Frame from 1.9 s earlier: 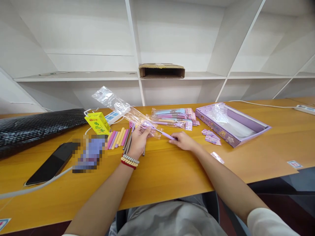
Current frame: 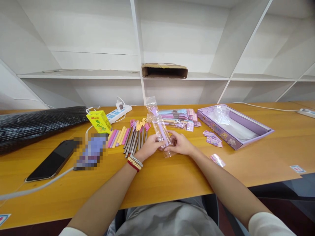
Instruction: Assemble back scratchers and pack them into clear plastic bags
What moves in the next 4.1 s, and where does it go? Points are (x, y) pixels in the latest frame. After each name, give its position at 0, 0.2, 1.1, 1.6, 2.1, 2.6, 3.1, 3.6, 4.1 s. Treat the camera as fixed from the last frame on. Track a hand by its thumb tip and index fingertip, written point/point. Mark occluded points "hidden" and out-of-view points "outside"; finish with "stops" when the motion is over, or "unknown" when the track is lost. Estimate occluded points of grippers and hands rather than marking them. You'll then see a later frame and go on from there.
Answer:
purple back scratcher with purple handle: (160, 127) (159, 129) (155, 128) (156, 127) (156, 125) (148, 126) (155, 126) (156, 125) (163, 123)
clear plastic bag: (159, 125) (158, 128) (154, 124) (155, 125) (155, 124) (147, 125) (153, 122) (155, 122) (163, 119)
left hand: (168, 143)/(168, 141) (168, 143)/(168, 141) (165, 138)/(164, 138) (167, 139)/(166, 140) (168, 139)/(167, 139) (159, 132)/(158, 134) (164, 135)/(164, 139) (167, 142)/(166, 138) (166, 142)/(167, 136)
right hand: (165, 151)/(165, 132) (166, 148)/(163, 135) (165, 152)/(165, 144) (164, 149)/(168, 145) (164, 147)/(170, 144) (165, 152)/(162, 134) (165, 143)/(165, 144) (166, 139)/(171, 143) (165, 141)/(166, 139)

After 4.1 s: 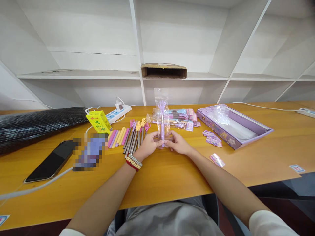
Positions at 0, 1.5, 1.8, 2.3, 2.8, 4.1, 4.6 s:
purple back scratcher with purple handle: (162, 123) (170, 125) (170, 124) (170, 123) (172, 124) (170, 130) (169, 130)
clear plastic bag: (162, 119) (170, 124) (171, 120) (171, 119) (173, 119) (171, 127) (169, 127)
left hand: (166, 142)/(166, 136) (166, 140)/(166, 141) stops
right hand: (165, 141)/(166, 139) (166, 141)/(173, 148) (164, 144)/(171, 151) (165, 142)/(170, 150) (165, 142)/(170, 149) (164, 143)/(170, 151) (166, 140)/(169, 145)

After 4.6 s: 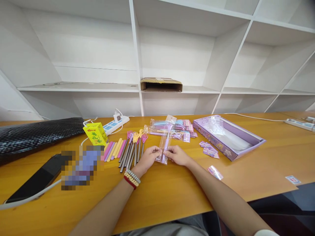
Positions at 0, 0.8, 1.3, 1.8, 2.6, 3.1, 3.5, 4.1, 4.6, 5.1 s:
purple back scratcher with purple handle: (166, 142) (165, 141) (164, 139) (164, 138) (163, 140) (159, 141) (161, 141) (165, 141) (166, 150) (166, 151)
clear plastic bag: (166, 139) (166, 138) (163, 135) (164, 136) (162, 136) (158, 139) (161, 137) (167, 139) (168, 147) (168, 147)
small purple label card: (204, 144) (204, 144) (204, 144) (204, 144) (204, 144) (204, 144) (203, 141) (201, 137) (200, 135) (188, 137)
left hand: (164, 151)/(162, 154) (164, 152)/(162, 150) (163, 151)/(162, 149) (164, 151)/(162, 152) (164, 152)/(161, 153) (163, 151)/(158, 152) (159, 152)/(157, 154) (157, 151)/(158, 150) (159, 154)/(158, 154) (159, 153)/(158, 153)
right hand: (164, 153)/(167, 157) (164, 151)/(167, 156) (163, 154)/(164, 157) (164, 154)/(168, 160) (163, 155)/(170, 159) (166, 151)/(172, 158) (198, 142)/(197, 138) (199, 141)/(200, 139) (198, 135)/(196, 136) (187, 132)/(188, 137)

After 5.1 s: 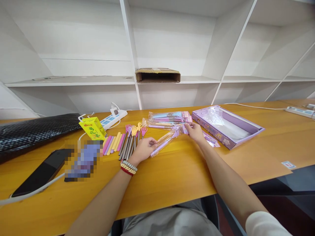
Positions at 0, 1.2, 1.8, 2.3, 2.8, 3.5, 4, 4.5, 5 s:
right hand: (186, 123)/(186, 129) (182, 131)/(183, 132) (188, 126)/(193, 126) (186, 127)/(189, 126) (190, 125)/(190, 122) (188, 127)/(192, 124) (188, 128)/(190, 125) (188, 125)/(189, 125) (187, 127)/(192, 126)

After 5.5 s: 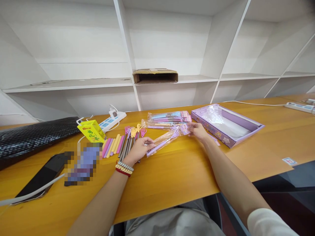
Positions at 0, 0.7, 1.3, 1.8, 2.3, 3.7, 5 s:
purple back scratcher with purple handle: (164, 143) (163, 143) (165, 143) (166, 144) (163, 135) (164, 128) (164, 129)
clear plastic bag: (166, 140) (166, 140) (167, 140) (168, 141) (166, 133) (166, 126) (166, 128)
left hand: (156, 145)/(154, 145) (156, 145)/(154, 144) (157, 146)/(155, 144) (156, 145)/(156, 144) (148, 134)/(147, 132) (154, 128)/(155, 127) (127, 139)/(126, 140)
right hand: (187, 129)/(187, 126) (188, 124)/(185, 125) (184, 129)/(186, 129) (183, 128)/(186, 130) (183, 125)/(185, 129) (172, 126)/(172, 124) (169, 140)/(168, 142)

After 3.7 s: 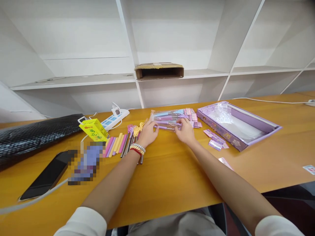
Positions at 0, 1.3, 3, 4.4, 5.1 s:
purple back scratcher with bare metal shaft: hidden hidden (138, 142) (166, 153) (167, 153)
left hand: (158, 128)/(159, 127) (129, 139)/(128, 140) (137, 134)/(136, 140) (157, 140)/(155, 143) (154, 139)/(153, 143)
right hand: (177, 126)/(176, 123) (173, 141)/(172, 142) (172, 143)/(172, 144) (166, 156)/(164, 155) (165, 155)/(160, 152)

